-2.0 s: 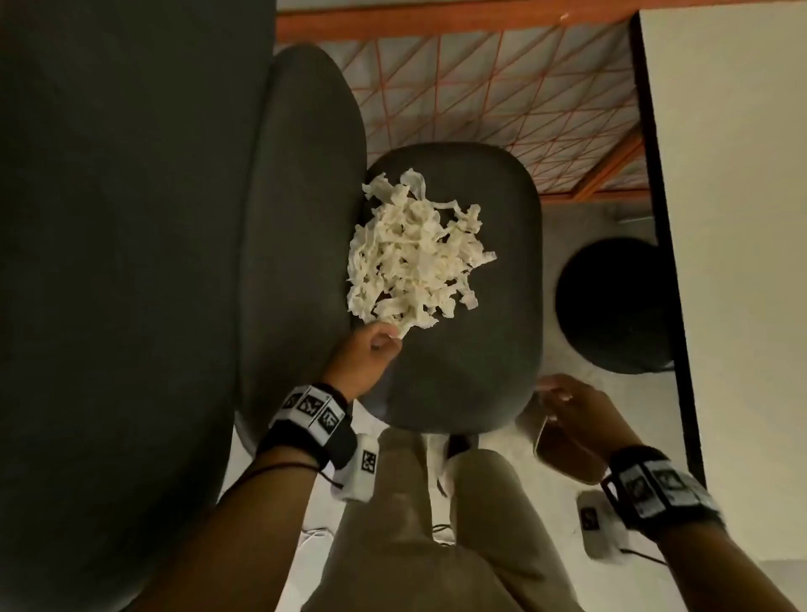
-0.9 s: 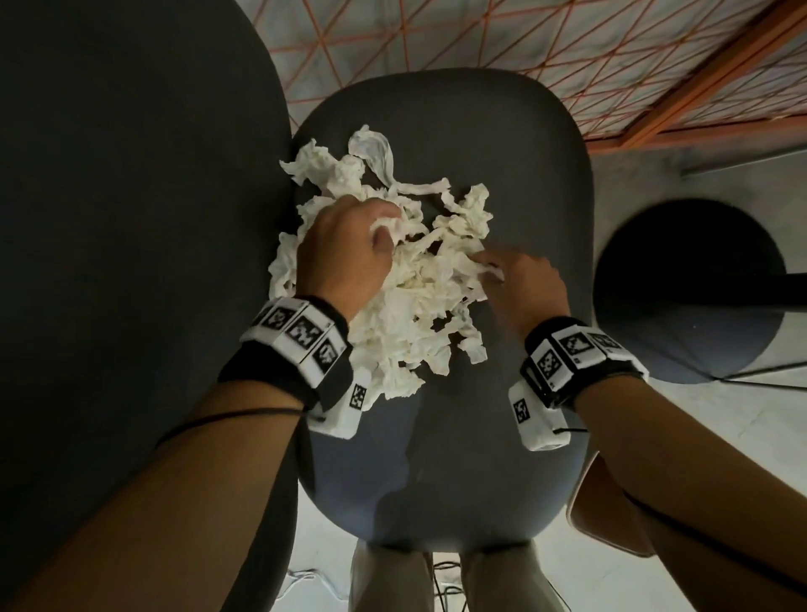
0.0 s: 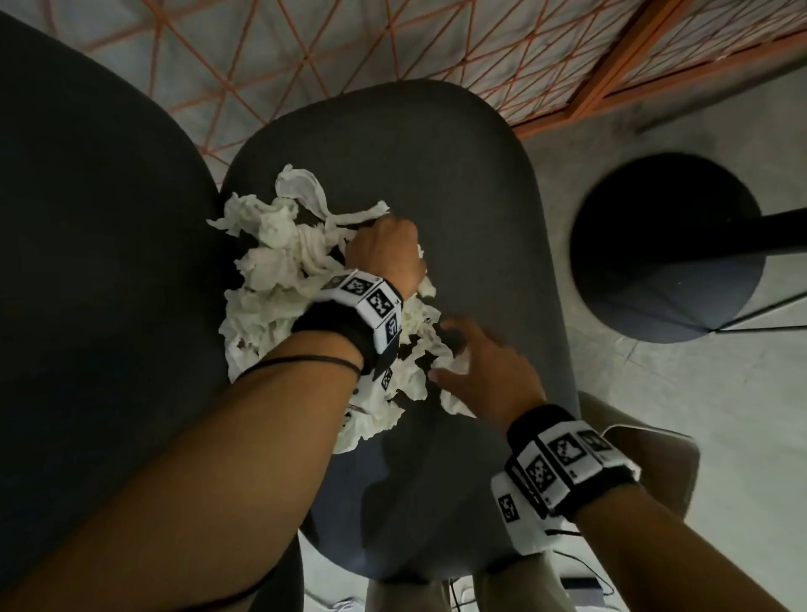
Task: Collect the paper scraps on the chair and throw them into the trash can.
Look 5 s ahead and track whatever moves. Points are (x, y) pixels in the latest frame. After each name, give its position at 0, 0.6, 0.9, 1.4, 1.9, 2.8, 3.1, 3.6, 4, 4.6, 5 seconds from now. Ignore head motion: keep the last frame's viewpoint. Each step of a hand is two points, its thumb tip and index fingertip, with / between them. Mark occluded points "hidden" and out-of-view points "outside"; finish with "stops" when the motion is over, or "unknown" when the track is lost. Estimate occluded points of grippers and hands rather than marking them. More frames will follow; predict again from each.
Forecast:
wad of white paper scraps: (344, 220) (341, 228) (343, 217) (347, 196) (411, 256) (364, 271) (356, 326) (374, 408) (392, 425) (520, 521) (572, 573)
wad of white paper scraps: (455, 381) (474, 411) (465, 356) (465, 357) (465, 358) (501, 381) (490, 403) (501, 433) (517, 480) (574, 605) outside
left hand: (427, 259)/(411, 238) (351, 230)/(354, 217) (369, 217)/(354, 202) (350, 195)/(343, 213) (427, 253)/(400, 244) (381, 288)/(372, 275) (354, 336)/(377, 313) (407, 448)/(417, 410) (422, 476)/(444, 448) outside outside
right hand: (431, 370)/(441, 326) (457, 353)/(478, 382) (462, 319)/(451, 314) (420, 303)/(419, 295) (468, 321)/(458, 330) (479, 358)/(473, 350) (486, 366)/(477, 363) (509, 445)/(514, 410) (567, 526)/(580, 535) outside outside

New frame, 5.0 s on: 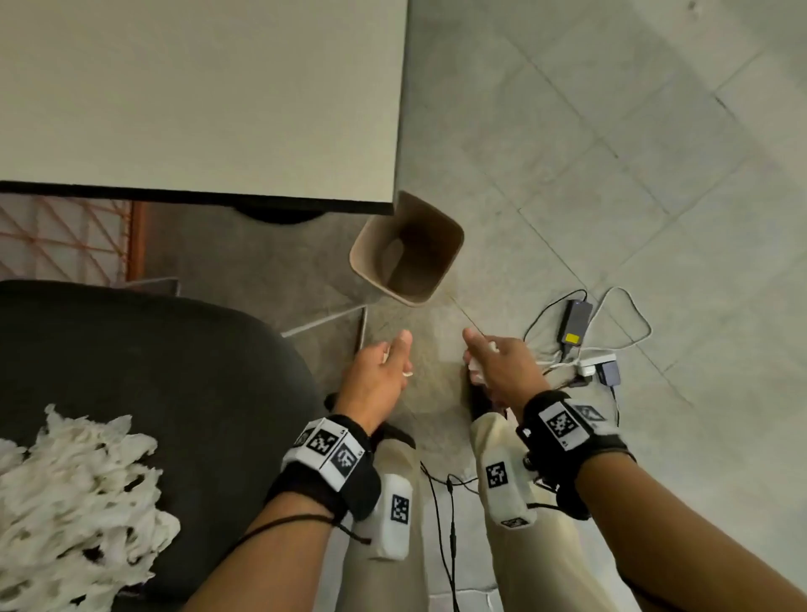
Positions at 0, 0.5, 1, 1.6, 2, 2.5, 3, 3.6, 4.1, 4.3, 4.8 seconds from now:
wad of white paper scraps: (393, 362) (405, 285) (404, 266) (416, 273) (416, 273) hidden hidden hidden hidden hidden hidden
wad of white paper scraps: (478, 367) (437, 296) (426, 262) (426, 262) (426, 262) hidden hidden hidden hidden hidden hidden
bunch of white paper strips: hidden hidden hidden hidden hidden (96, 532) (99, 528) (36, 568) (35, 578) (55, 574) (137, 490)
bunch of white paper strips: hidden hidden hidden hidden hidden hidden (117, 444) (88, 422) (80, 425) (103, 408) (127, 422)
left hand: (407, 328)/(412, 369) (424, 279)/(427, 279) (417, 277)/(417, 253) (425, 319)/(433, 309) (306, 411)/(315, 392) (130, 523)/(112, 510) (109, 516)/(105, 511) (34, 544)/(37, 556) (39, 558)/(51, 564) (67, 576)/(49, 563) (140, 479)/(148, 485)
right hand: (466, 326)/(465, 361) (458, 274)/(447, 269) (426, 271)/(440, 239) (437, 340)/(426, 334) (339, 391)/(324, 388) (171, 439)/(158, 436) (125, 456)/(125, 440) (88, 426)/(119, 422) (96, 423)/(86, 418) (113, 424)/(115, 392) (147, 418)/(140, 427)

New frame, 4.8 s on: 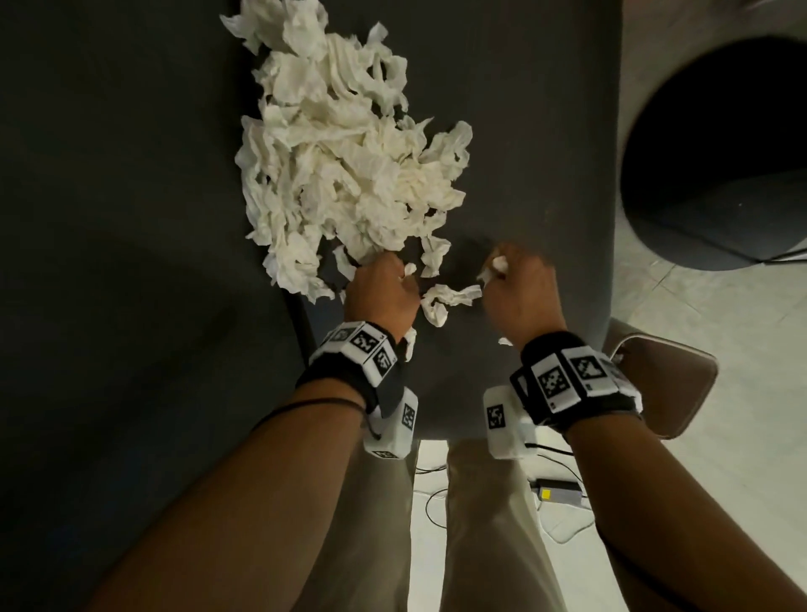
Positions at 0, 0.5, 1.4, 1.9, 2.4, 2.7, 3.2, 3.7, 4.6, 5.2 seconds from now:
bunch of white paper strips: (409, 284) (440, 259) (493, 389) (612, 551) (682, 473) (669, 417) (663, 423) hidden hidden hidden
bunch of white paper strips: (494, 269) (465, 301) (568, 422) (629, 589) (661, 506) (670, 448) (665, 435) hidden hidden hidden
clump of white paper scraps: hidden hidden hidden hidden hidden hidden hidden (510, 447) (370, 292) (371, 287)
left hand: (413, 273)/(403, 275) (427, 286)/(442, 250) (494, 366)/(516, 358) (614, 541)/(595, 543) (650, 449)/(661, 470) (650, 408)/(665, 410) (623, 420)/(633, 415) (575, 530)/(584, 524) (385, 318)/(379, 283) (360, 291)/(366, 296)
right hand: (496, 280)/(484, 275) (453, 302)/(466, 292) (589, 403)/(590, 397) (650, 521)/(629, 566) (648, 485)/(659, 496) (677, 434)/(691, 437) (641, 441)/(649, 432) (566, 501)/(564, 489) (463, 258)/(475, 227) (452, 196)/(445, 192)

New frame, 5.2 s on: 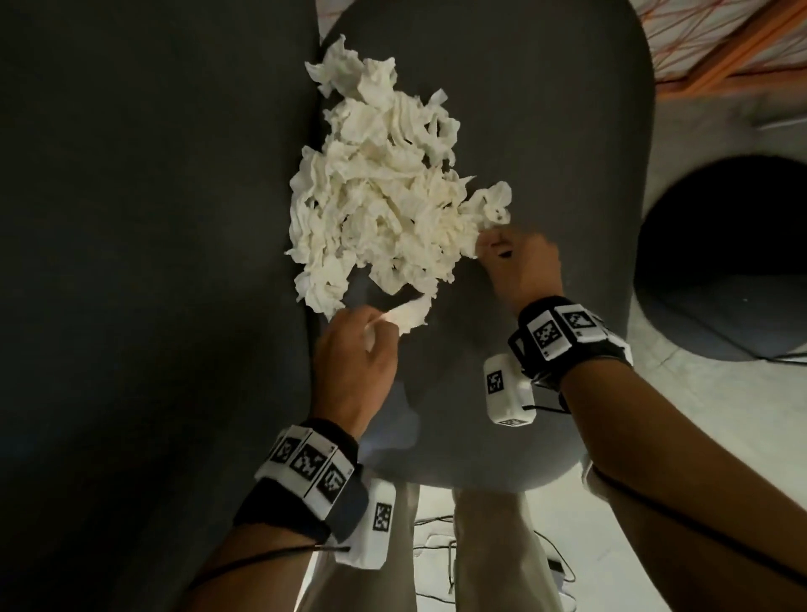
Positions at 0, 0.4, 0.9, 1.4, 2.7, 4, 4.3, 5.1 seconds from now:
clump of white paper scraps: (401, 317) (396, 218) (365, 201) (349, 236) (386, 251) (371, 327) (412, 374) (606, 585)
clump of white paper scraps: (480, 240) (510, 295) (475, 240) (498, 261) (471, 271) (572, 368) (592, 386) outside
left hand: (385, 320)/(390, 326) (396, 243)/(404, 197) (379, 187)/(371, 205) (365, 245)/(353, 221) (389, 252)/(377, 227) (367, 319)/(362, 287) (438, 356)/(422, 339) (639, 531)/(590, 550)
right hand: (484, 246)/(477, 242) (538, 266)/(525, 266) (449, 240)/(451, 229) (512, 254)/(507, 263) (458, 281)/(470, 245) (547, 364)/(564, 355) (553, 362)/(563, 365) (646, 598)/(604, 604)

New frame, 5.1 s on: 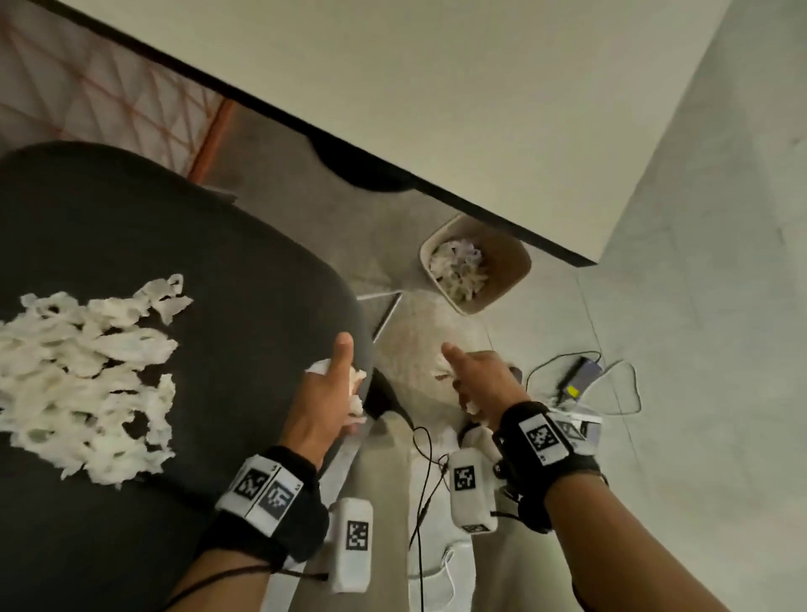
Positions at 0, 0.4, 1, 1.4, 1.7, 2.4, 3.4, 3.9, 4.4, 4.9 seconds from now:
clump of white paper scraps: (345, 384) (516, 372) (492, 290) (482, 265) (494, 267) hidden hidden hidden hidden hidden
clump of white paper scraps: (450, 372) (580, 408) (521, 321) (502, 282) (504, 281) hidden hidden hidden hidden hidden
crumpled white paper scraps: hidden hidden hidden hidden hidden (124, 350) (93, 355) (28, 382) (96, 341) (5, 386)
crumpled white paper scraps: (164, 297) (164, 297) (164, 297) (164, 297) (164, 297) (164, 297) (174, 301) (125, 304) (121, 293) (153, 307)
left hand: (347, 332)/(361, 372) (537, 359)/(523, 389) (492, 292)/(500, 294) (489, 273)/(481, 245) (482, 296)/(478, 279) (312, 398)/(316, 382) (122, 361)/(120, 361) (64, 385)/(71, 360) (96, 329)/(95, 323) (49, 367)/(66, 379)
right hand: (445, 343)/(439, 377) (573, 350)/(563, 388) (520, 304)/(523, 305) (511, 279)/(511, 262) (508, 315)/(500, 304) (360, 365)/(344, 363) (167, 303)/(165, 301) (127, 302)/(117, 315) (110, 299)/(124, 290) (141, 323)/(133, 302)

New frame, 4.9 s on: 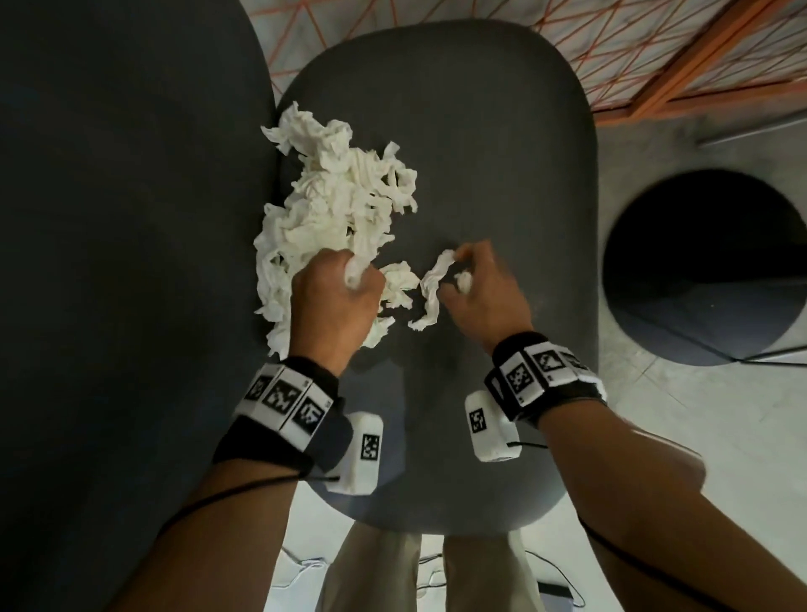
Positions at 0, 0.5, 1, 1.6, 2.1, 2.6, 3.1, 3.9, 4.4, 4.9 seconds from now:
crumpled white paper scraps: (359, 273) (413, 288) (392, 390) (352, 392) (374, 383) (379, 393) (330, 431) (397, 468) outside outside
crumpled white paper scraps: (462, 281) (478, 313) (416, 308) (394, 342) (436, 386) (395, 311) (406, 341) (516, 522) outside hidden
left hand: (375, 265)/(365, 277) (412, 297)/(401, 286) (392, 395)/(391, 391) (357, 374)/(342, 337) (379, 366)/(378, 318) (390, 397)/(379, 395) (358, 408)/(349, 419) (417, 418)/(402, 465) (624, 611)/outside outside
right hand: (444, 287)/(456, 261) (461, 314)/(470, 322) (385, 310)/(395, 304) (387, 342)/(394, 338) (442, 370)/(434, 359) (374, 304)/(387, 288) (401, 309)/(408, 335) (500, 478)/(522, 478) outside outside

